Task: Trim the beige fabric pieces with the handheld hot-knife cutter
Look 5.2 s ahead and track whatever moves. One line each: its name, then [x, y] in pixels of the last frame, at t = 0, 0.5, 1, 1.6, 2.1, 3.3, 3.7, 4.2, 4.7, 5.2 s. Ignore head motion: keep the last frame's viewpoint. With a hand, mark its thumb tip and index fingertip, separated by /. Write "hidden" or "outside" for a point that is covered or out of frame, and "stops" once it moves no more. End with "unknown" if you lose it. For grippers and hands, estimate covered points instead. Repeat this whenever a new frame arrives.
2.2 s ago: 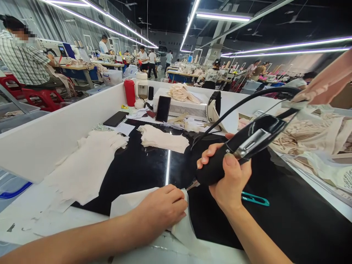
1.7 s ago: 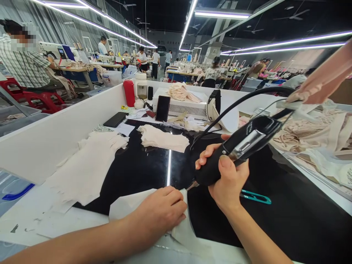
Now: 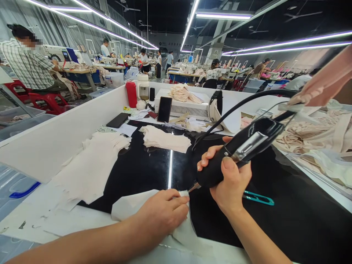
black handheld hot-knife cutter: [239, 151] [240, 151] [239, 152] [239, 151] [238, 151] [233, 152] [230, 152] [269, 160] [284, 180] [285, 180]
beige fabric piece: [159, 211] [159, 212] [159, 212] [159, 212] [160, 211] [160, 212] [161, 211] [157, 200] [152, 197] [152, 197]
left hand: [180, 206]/[182, 214] [181, 211]/[180, 217] [181, 208]/[180, 217] [180, 207]/[181, 216] [180, 207]/[181, 218] [181, 208]/[182, 219] [182, 208]/[182, 217] [174, 191]/[175, 188] [191, 230]/[194, 220] [191, 232]/[192, 220]
right hand: [219, 153]/[224, 140] [219, 153]/[224, 141] [218, 155]/[223, 141] [216, 154]/[223, 142] [214, 154]/[223, 142] [210, 156]/[218, 143] [207, 154]/[215, 144] [237, 162]/[245, 150] [249, 190]/[250, 165] [251, 188]/[251, 163]

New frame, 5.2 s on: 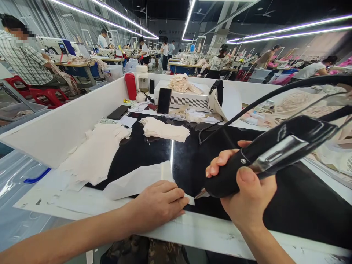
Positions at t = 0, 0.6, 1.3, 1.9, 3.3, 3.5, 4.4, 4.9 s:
black handheld hot-knife cutter: [267, 155] [274, 160] [271, 165] [242, 149] [246, 158] [245, 157] [259, 162] [254, 152]
left hand: [187, 209]/[188, 200] [187, 210]/[189, 200] [180, 206]/[183, 198] [183, 205]/[184, 198] [182, 206]/[186, 199] [183, 205]/[185, 198] [181, 204]/[182, 200] [171, 195]/[177, 189]
right hand: [236, 163]/[241, 145] [240, 165]/[244, 148] [239, 172]/[243, 153] [216, 152]/[227, 139] [216, 165]/[225, 148] [213, 161]/[224, 147] [227, 166]/[238, 150] [225, 155]/[237, 143]

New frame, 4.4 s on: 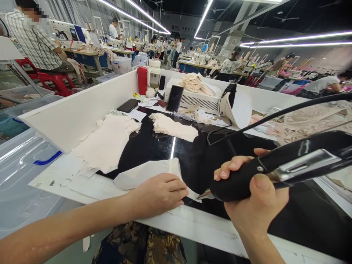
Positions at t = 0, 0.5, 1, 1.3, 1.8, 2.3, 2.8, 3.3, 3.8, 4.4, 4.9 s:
black handheld hot-knife cutter: [283, 167] [275, 157] [259, 141] [252, 139] [241, 138] [239, 139] [246, 145] [243, 146] [234, 150] [249, 150] [250, 151]
beige fabric piece: [159, 177] [163, 175] [167, 187] [160, 189] [159, 188] [161, 188] [161, 191] [161, 191] [162, 190] [168, 185] [167, 182]
left hand: [186, 201]/[186, 197] [178, 191]/[183, 186] [174, 185]/[172, 190] [182, 185]/[190, 174] [180, 186]/[184, 176] [180, 188]/[186, 178] [180, 189]/[187, 177] [178, 192]/[187, 177] [179, 191]/[189, 175] [171, 184]/[171, 186] [161, 175]/[172, 177]
right hand: [249, 168]/[257, 153] [244, 157]/[255, 147] [237, 138]/[242, 141] [228, 138]/[232, 143] [222, 136]/[227, 140] [219, 139]/[225, 142] [223, 144]/[226, 146] [221, 148]/[224, 146] [216, 150]/[219, 146] [222, 151]/[234, 139] [223, 149]/[231, 141]

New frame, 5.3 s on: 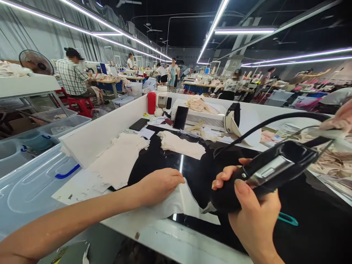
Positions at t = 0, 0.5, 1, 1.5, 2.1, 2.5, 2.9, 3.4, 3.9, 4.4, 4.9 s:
black handheld hot-knife cutter: [261, 175] [281, 187] [281, 191] [261, 162] [230, 149] [234, 149] [237, 153] [247, 155] [240, 157] [236, 157] [248, 163]
beige fabric piece: [175, 202] [176, 206] [176, 211] [179, 211] [178, 212] [179, 212] [179, 210] [176, 209] [176, 206] stops
left hand: [176, 182]/[185, 185] [175, 186]/[186, 188] [174, 190]/[184, 191] [176, 191]/[185, 192] [177, 192]/[186, 194] [177, 191]/[184, 195] [174, 192]/[184, 195] [176, 191]/[186, 193] [179, 200]/[186, 204] [177, 202]/[186, 205] [176, 201]/[184, 203]
right hand: [230, 173]/[239, 163] [240, 182]/[247, 172] [248, 188]/[254, 175] [228, 159]/[240, 153] [208, 148]/[219, 143] [210, 148]/[221, 146] [213, 153]/[222, 148] [222, 153]/[230, 153] [216, 156]/[225, 150] [213, 158]/[223, 152] [220, 162]/[230, 156]

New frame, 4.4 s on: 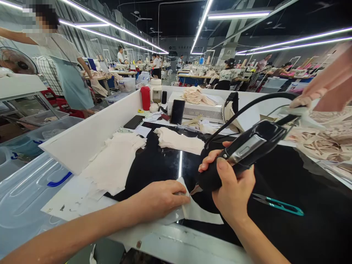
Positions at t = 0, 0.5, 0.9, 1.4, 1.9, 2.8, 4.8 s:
black handheld hot-knife cutter: [241, 153] [259, 161] [262, 167] [262, 168] [259, 165] [254, 161] hidden
beige fabric piece: [178, 205] [177, 204] [168, 193] [165, 192] [168, 195] [174, 198] [182, 209]
left hand: [179, 201]/[189, 203] [178, 200]/[187, 201] [185, 202]/[189, 204] [179, 205]/[185, 208] [182, 210]/[191, 211] [191, 213]/[198, 213] [203, 201]/[187, 185]
right hand: [216, 155]/[225, 147] [224, 159]/[234, 151] [234, 170]/[244, 159] [234, 173]/[244, 161] [232, 169]/[241, 157] [223, 162]/[235, 152] [194, 178]/[195, 189]

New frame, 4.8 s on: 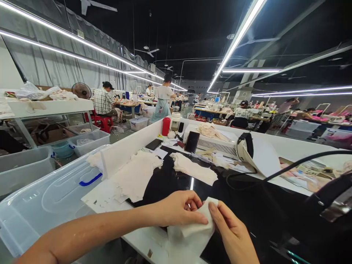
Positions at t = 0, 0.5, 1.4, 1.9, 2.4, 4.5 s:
beige fabric piece: [193, 231] [185, 211] [198, 168] [195, 170] [193, 168] [193, 168]
left hand: [213, 229]/[198, 211] [197, 180]/[187, 193] [187, 152]/[184, 152] [184, 162]/[180, 161] [146, 161]/[143, 162] [171, 189]/[173, 190]
right hand: [206, 202]/[206, 217] [187, 183]/[181, 187] [215, 167]/[216, 166] [212, 172]/[214, 165] [197, 183]/[195, 175] unknown

